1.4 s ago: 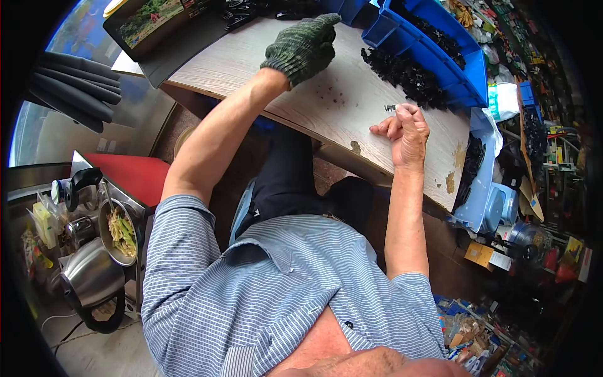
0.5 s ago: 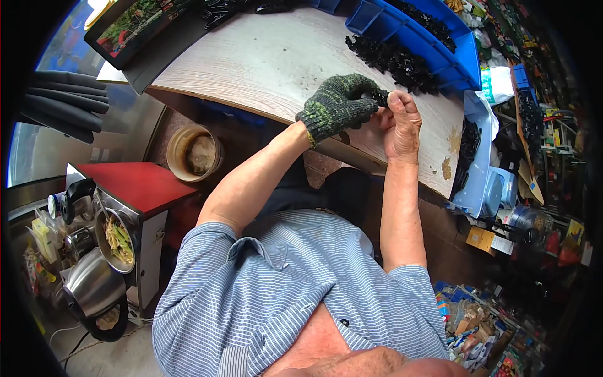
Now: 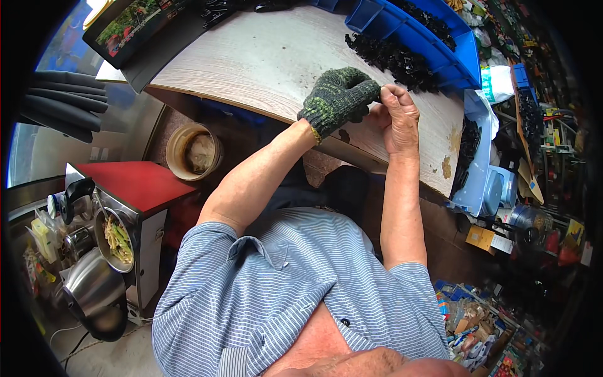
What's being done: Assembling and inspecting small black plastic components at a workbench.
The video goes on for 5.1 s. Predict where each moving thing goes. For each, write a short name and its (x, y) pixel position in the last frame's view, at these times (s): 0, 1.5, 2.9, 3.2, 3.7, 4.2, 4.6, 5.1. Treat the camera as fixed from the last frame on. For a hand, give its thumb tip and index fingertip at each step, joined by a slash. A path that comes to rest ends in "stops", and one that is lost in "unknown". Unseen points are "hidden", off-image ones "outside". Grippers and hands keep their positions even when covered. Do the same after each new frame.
oblong black plastic housing: hidden hidden hidden (292, 11) (327, 49) (379, 93) (375, 92) (371, 90)
left hand: (376, 88)/(372, 92) (344, 50)/(350, 47) (330, 40)/(328, 29) (282, 19)/(289, 9) (319, 52)/(314, 49) (376, 101)/(373, 90) (377, 93)/(373, 91) (370, 84)/(365, 85)
right hand: (384, 89)/(382, 89) (441, 108)/(436, 113) (378, 88)/(378, 90) (381, 87)/(379, 89) (388, 86)/(384, 87) (393, 91)/(391, 92) (387, 90)/(384, 89) (379, 86)/(378, 96)

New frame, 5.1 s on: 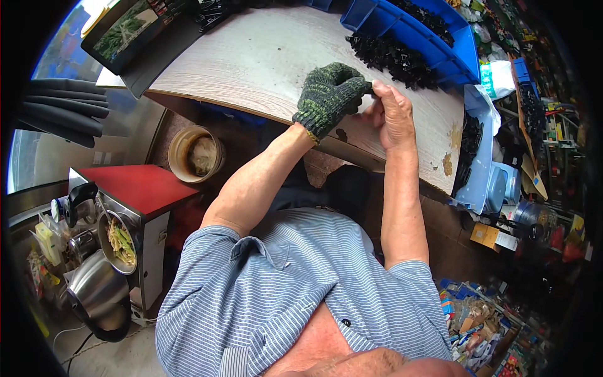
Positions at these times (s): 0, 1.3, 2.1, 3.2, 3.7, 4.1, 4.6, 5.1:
oblong black plastic housing: (368, 89) (387, 88) hidden hidden hidden hidden hidden hidden
oblong black plastic housing: hidden hidden hidden hidden (270, 51) (358, 89) (367, 94) (362, 92)
left hand: (366, 83)/(362, 84) (338, 38)/(342, 28) (360, 94)/(365, 82) (278, 52)/(265, 44) (269, 56)/(260, 50) (344, 98)/(346, 82) (362, 98)/(361, 92) (359, 87)/(355, 88)
right hand: (377, 84)/(376, 94) (409, 89)/(403, 119) (380, 87)/(376, 88) (381, 87)/(380, 90) (385, 89)/(383, 91) (384, 90)/(379, 88) (379, 90)/(377, 90) (371, 87)/(369, 95)

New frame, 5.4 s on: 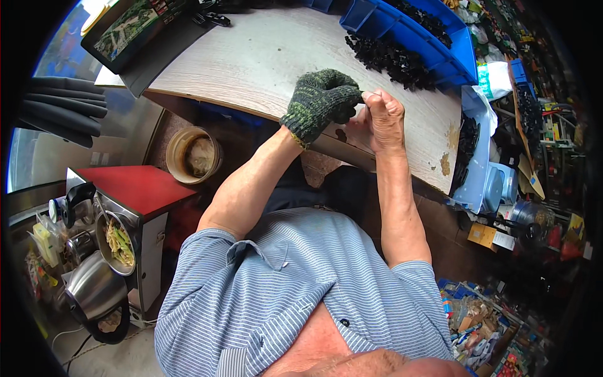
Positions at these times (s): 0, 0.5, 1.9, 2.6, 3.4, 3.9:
oblong black plastic housing: (218, 19) (218, 19) (218, 19) (218, 19) (239, 24) (261, 35)
left hand: (356, 91)/(355, 91) (351, 73)/(351, 66) (369, 87)/(369, 88) (369, 91)/(368, 91) (250, 45)/(246, 41) (263, 42)/(250, 43)
right hand: (366, 92)/(365, 107) (389, 98)/(387, 111) (373, 86)/(371, 89) (375, 88)/(374, 88) (381, 89)/(379, 94) (381, 89)/(379, 95)

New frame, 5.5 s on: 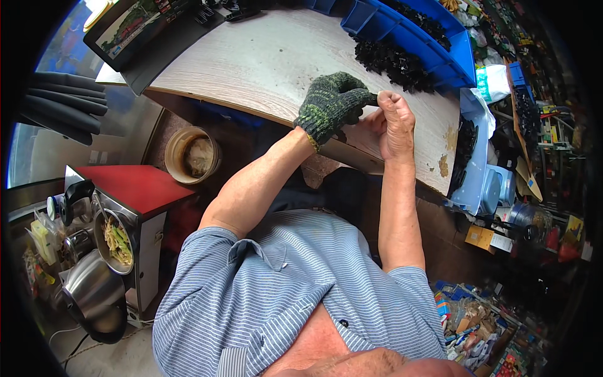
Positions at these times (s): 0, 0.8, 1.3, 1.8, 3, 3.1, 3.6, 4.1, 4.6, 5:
oblong black plastic housing: hidden (244, 14) (244, 14) (244, 14) (244, 14) (244, 14) (269, 22) (276, 35) (376, 104) (374, 102)
left hand: (369, 95)/(366, 96) (355, 46)/(356, 34) (346, 45)/(346, 38) (344, 48)/(347, 43) (353, 88)/(359, 72) (339, 72)/(342, 55) (263, 26)/(262, 18) (274, 44)/(267, 35) (371, 110)/(370, 100) (376, 103)/(371, 101)
right hand: (384, 94)/(379, 100) (388, 100)/(386, 115) (391, 100)/(391, 116) (399, 99)/(395, 119) (375, 93)/(372, 96) (376, 93)/(373, 96) (380, 95)/(378, 97) (384, 96)/(381, 96) (388, 99)/(386, 97) (382, 101)/(383, 97)

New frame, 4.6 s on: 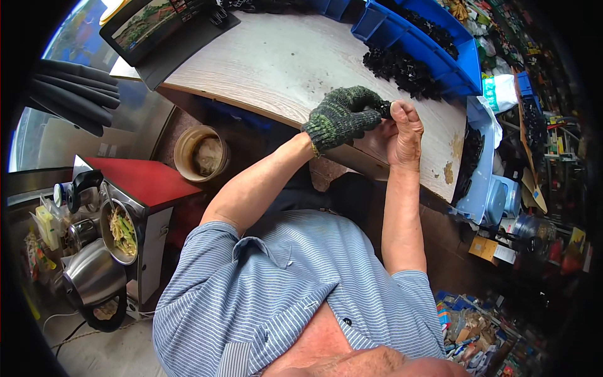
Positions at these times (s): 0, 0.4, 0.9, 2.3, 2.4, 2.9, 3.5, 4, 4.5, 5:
left hand: (378, 115)/(378, 106) (383, 109)/(379, 107) (375, 100)/(371, 99) (341, 51)/(341, 46) (342, 52)/(344, 47) (357, 55)/(356, 52) (384, 102)/(380, 102) (377, 95)/(375, 93) (310, 24)/(308, 11) (299, 36)/(295, 22)
right hand: (395, 105)/(393, 103) (389, 107)/(390, 103) (384, 101)/(382, 111) (397, 103)/(399, 121) (399, 103)/(400, 121) (462, 119)/(454, 120) (385, 95)/(384, 95) (384, 97)/(383, 91) (388, 101)/(387, 103) (391, 101)/(388, 102)

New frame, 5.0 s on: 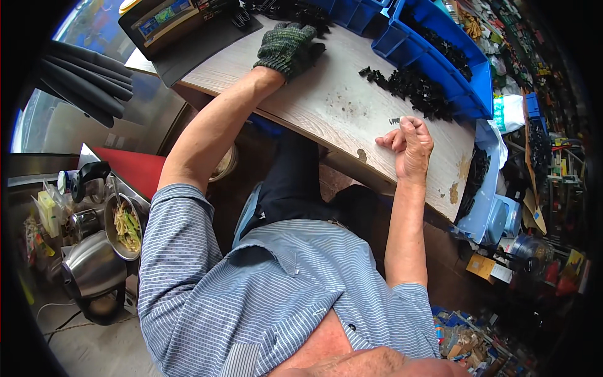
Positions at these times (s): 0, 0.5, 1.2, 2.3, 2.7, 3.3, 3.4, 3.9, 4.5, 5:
oblong black plastic housing: hidden hidden (330, 63) (398, 123) hidden hidden hidden (476, 150) hidden hidden
left hand: (319, 46)/(316, 32) (329, 44)/(319, 33) (322, 69)/(320, 61) (395, 130)/(391, 120) (398, 124)/(392, 123) (386, 116)/(383, 118) (387, 117)/(384, 118) (368, 70)/(362, 65) (370, 93)/(376, 84) (373, 123)/(385, 108)
right hand: (405, 120)/(402, 121) (405, 120)/(403, 122) (405, 120)/(402, 121) (409, 123)/(408, 120) (406, 121)/(405, 119) (395, 118)/(396, 137) (395, 120)/(396, 138) (482, 156)/(471, 160) (419, 126)/(417, 127) (391, 114)/(388, 114)

